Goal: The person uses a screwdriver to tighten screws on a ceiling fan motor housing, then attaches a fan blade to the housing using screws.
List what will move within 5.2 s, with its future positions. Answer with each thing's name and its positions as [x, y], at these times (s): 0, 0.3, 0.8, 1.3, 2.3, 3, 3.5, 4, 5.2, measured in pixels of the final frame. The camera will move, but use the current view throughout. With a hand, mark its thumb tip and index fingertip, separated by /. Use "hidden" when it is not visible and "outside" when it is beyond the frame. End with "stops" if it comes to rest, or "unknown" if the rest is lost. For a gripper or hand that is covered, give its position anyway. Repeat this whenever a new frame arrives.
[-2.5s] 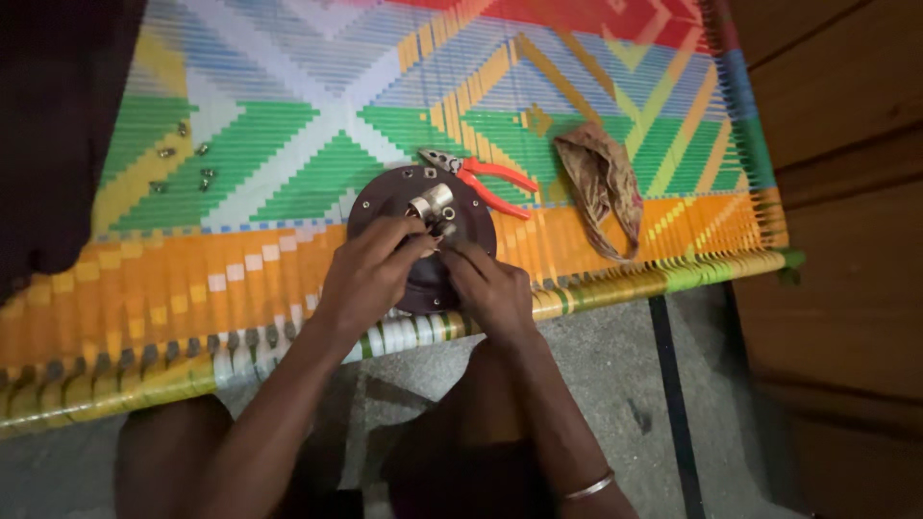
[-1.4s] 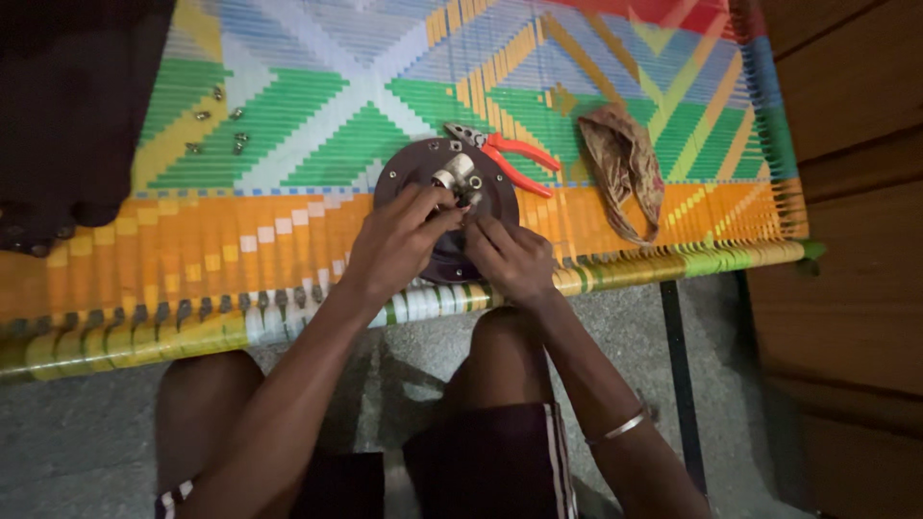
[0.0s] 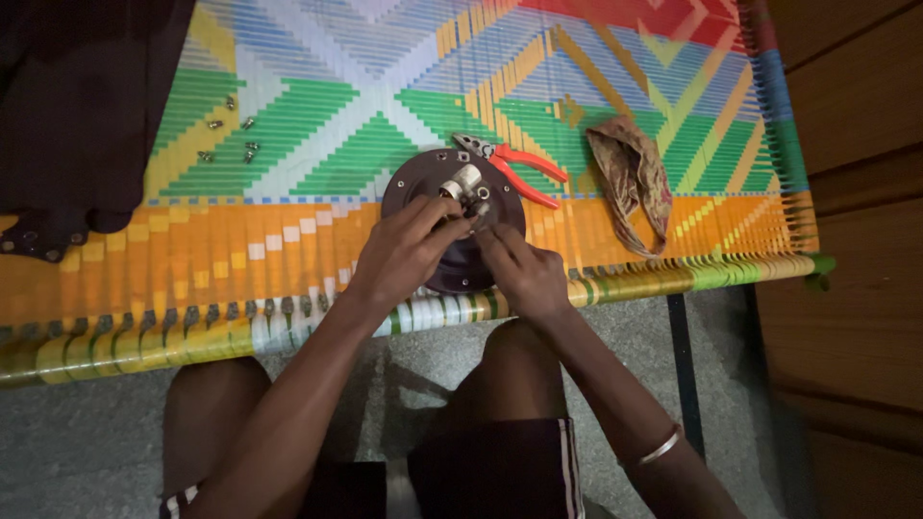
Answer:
black-handled screwdriver: hidden hidden [513, 297] hidden hidden [524, 281] hidden hidden hidden
right hand: [490, 251]/[481, 230] [483, 251]/[483, 233] [489, 230]/[487, 240] [493, 256]/[477, 228] [490, 249]/[480, 228] [483, 234]/[476, 232] [488, 242]/[483, 223] [494, 242]/[481, 227] [521, 211]/[541, 221]

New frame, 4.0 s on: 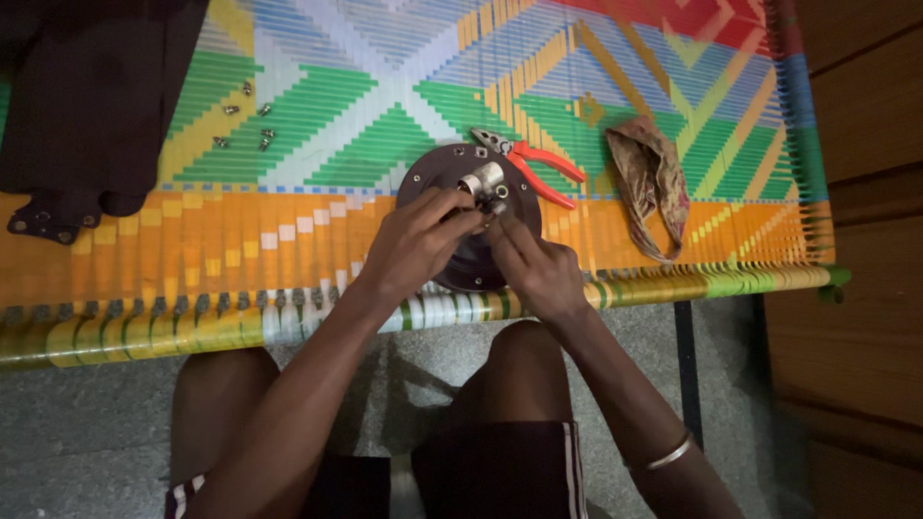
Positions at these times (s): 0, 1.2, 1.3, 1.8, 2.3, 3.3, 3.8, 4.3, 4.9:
left hand: [463, 226]/[480, 217] [466, 239]/[471, 226] [468, 241]/[475, 225] [467, 242]/[472, 227] [468, 226]/[469, 221] [478, 236]/[483, 222] [476, 217]/[454, 190] [466, 220]/[417, 172] [468, 218]/[451, 205]
right hand: [509, 239]/[496, 223] [537, 209]/[556, 219] [530, 214]/[549, 208] [495, 225]/[502, 207] [494, 225]/[499, 220] [497, 222]/[497, 218] [495, 224]/[495, 219] stops

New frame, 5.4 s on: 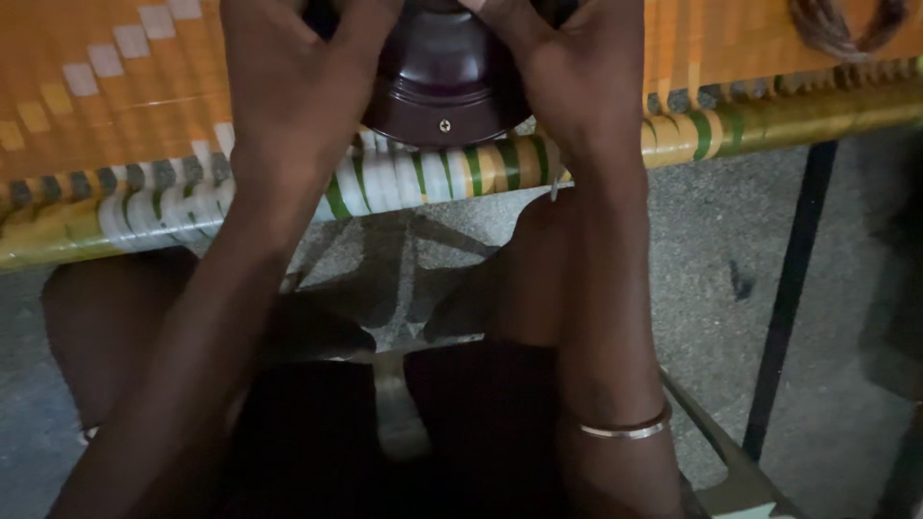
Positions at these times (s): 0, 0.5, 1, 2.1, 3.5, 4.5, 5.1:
dark maroon ceiling fan motor housing: [447, 36] outside [418, 39] [441, 28] [443, 62] [422, 52] [420, 51]
black-handled screwdriver: [560, 101] [597, 100] [605, 87] hidden [556, 77] [554, 100] [555, 97]
left hand: outside outside outside [372, 66]/outside [402, 107]/[431, 70] [397, 88]/[407, 70] [413, 62]/outside
right hand: outside outside outside outside [473, 33]/[466, 17] [463, 45]/[468, 20] [457, 43]/[462, 23]

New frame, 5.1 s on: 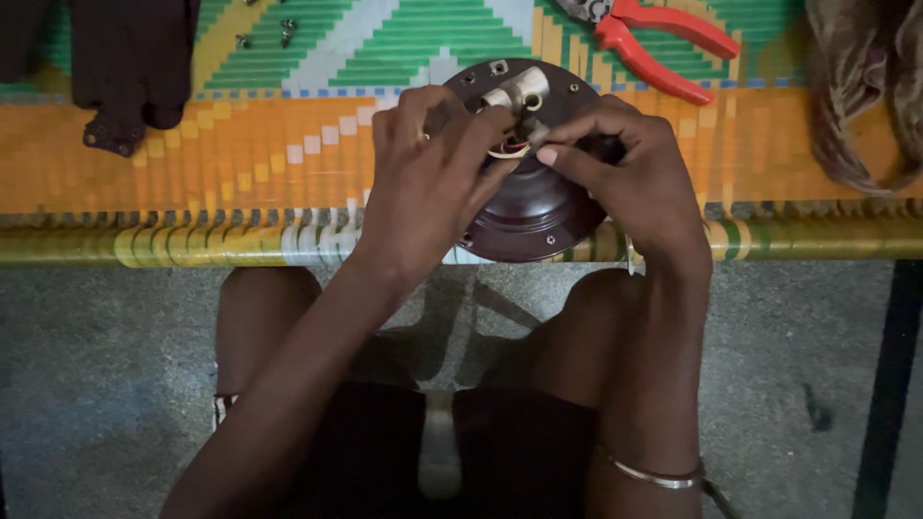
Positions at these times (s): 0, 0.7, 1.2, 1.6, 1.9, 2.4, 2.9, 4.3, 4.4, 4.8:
black-handled screwdriver: [619, 193] [613, 191] [615, 191] [623, 191] [624, 193] [624, 194] [621, 193] [616, 188] [617, 188] [700, 164]
left hand: [511, 167]/[503, 113] [514, 162]/[501, 107] [522, 162]/[507, 115] [525, 167]/[512, 129] [518, 167]/[514, 129] [517, 159]/[514, 124] [519, 157]/[516, 116] [516, 151]/[519, 133] [516, 157]/[514, 144] [523, 160]/[514, 148]
right hand: [543, 155]/[549, 142] [543, 152]/[549, 141] [543, 150]/[550, 144] [549, 148]/[554, 142] [547, 152]/[556, 145] [547, 156]/[555, 146] [548, 155]/[553, 145] [571, 147]/[559, 127] [605, 153]/[587, 116] [800, 175]/[807, 178]

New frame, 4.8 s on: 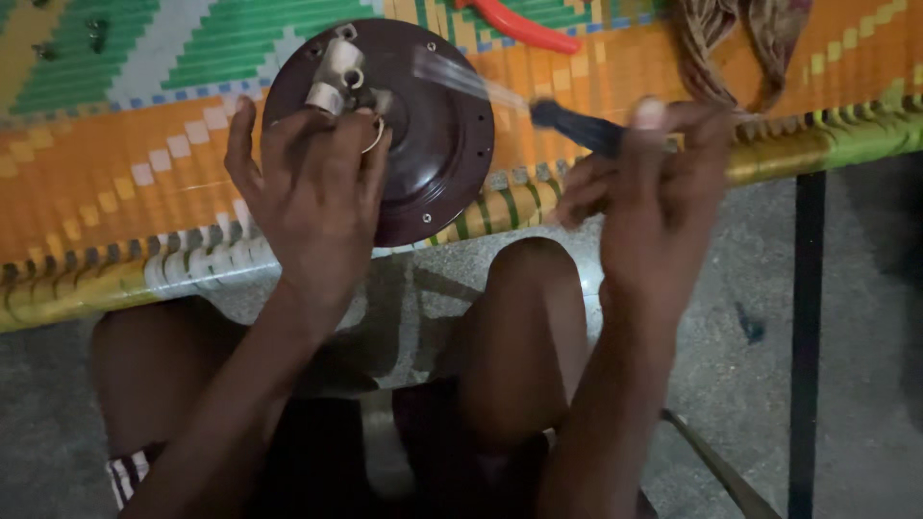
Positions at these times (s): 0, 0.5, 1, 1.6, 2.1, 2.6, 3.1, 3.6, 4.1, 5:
dark maroon ceiling fan motor housing: [378, 131] [396, 122] [401, 124] [396, 127] [396, 127] [396, 132] [397, 128] [402, 123] [404, 121] [411, 119]
black-handled screwdriver: [548, 115] [513, 172] [506, 154] [500, 158] [499, 155] [505, 158] [503, 159] [505, 166] [498, 171] [462, 60]
left hand: [381, 136]/[360, 126] [385, 132]/[368, 105] [379, 137]/[371, 102] [384, 136]/[367, 96] [387, 137]/[369, 93] [386, 141]/[374, 97] [385, 139]/[372, 93] [388, 145]/[376, 89] [379, 140]/[368, 102] [382, 150]/[348, 90]
right hand: [639, 113]/[653, 114] [542, 183]/[538, 165] [529, 162]/[523, 152] [532, 160]/[521, 162] [527, 156]/[517, 164] [533, 156]/[548, 140] [530, 162]/[549, 145] [523, 167]/[554, 140] [500, 190]/[515, 161] [451, 78]/[474, 47]

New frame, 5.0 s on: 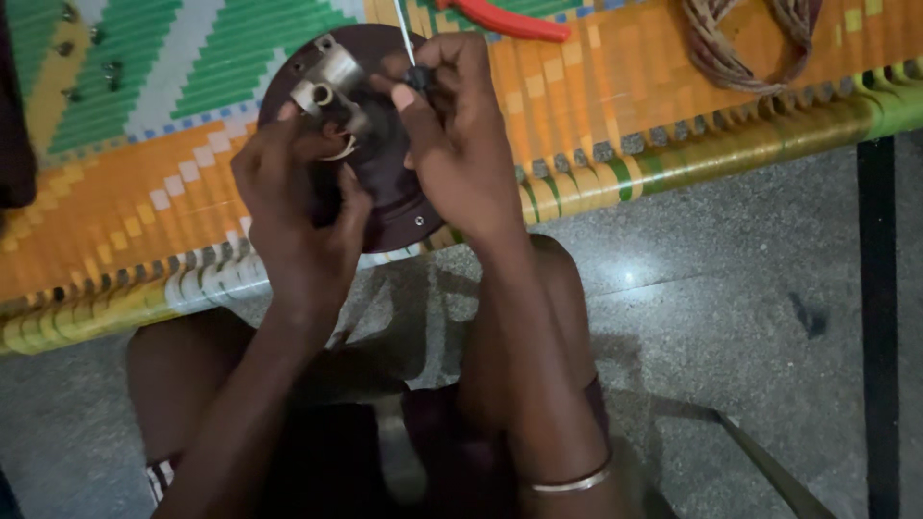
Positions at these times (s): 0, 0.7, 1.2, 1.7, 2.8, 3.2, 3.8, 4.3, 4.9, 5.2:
dark maroon ceiling fan motor housing: [369, 138] [367, 144] [363, 146] [355, 146] [339, 144] [347, 147] [344, 147] stops
black-handled screwdriver: [417, 75] [417, 84] [411, 88] [410, 85] [398, 95] stops
left hand: [348, 170]/[295, 117] [354, 168]/[280, 136] [352, 171]/[283, 123] [347, 162]/[276, 124] [352, 159]/[277, 127] [362, 162]/[290, 130] [362, 166]/[282, 131] [358, 165]/[270, 131] [367, 152]/[288, 115] [362, 151]/[277, 111]
right hand: [408, 94]/[426, 61] [406, 102]/[421, 72] [402, 105]/[414, 75] [404, 104]/[415, 72] [390, 116]/[399, 83] [390, 119]/[402, 86] [390, 122]/[396, 92] [386, 122]/[399, 92] [390, 116]/[402, 85] [392, 117]/[406, 89]

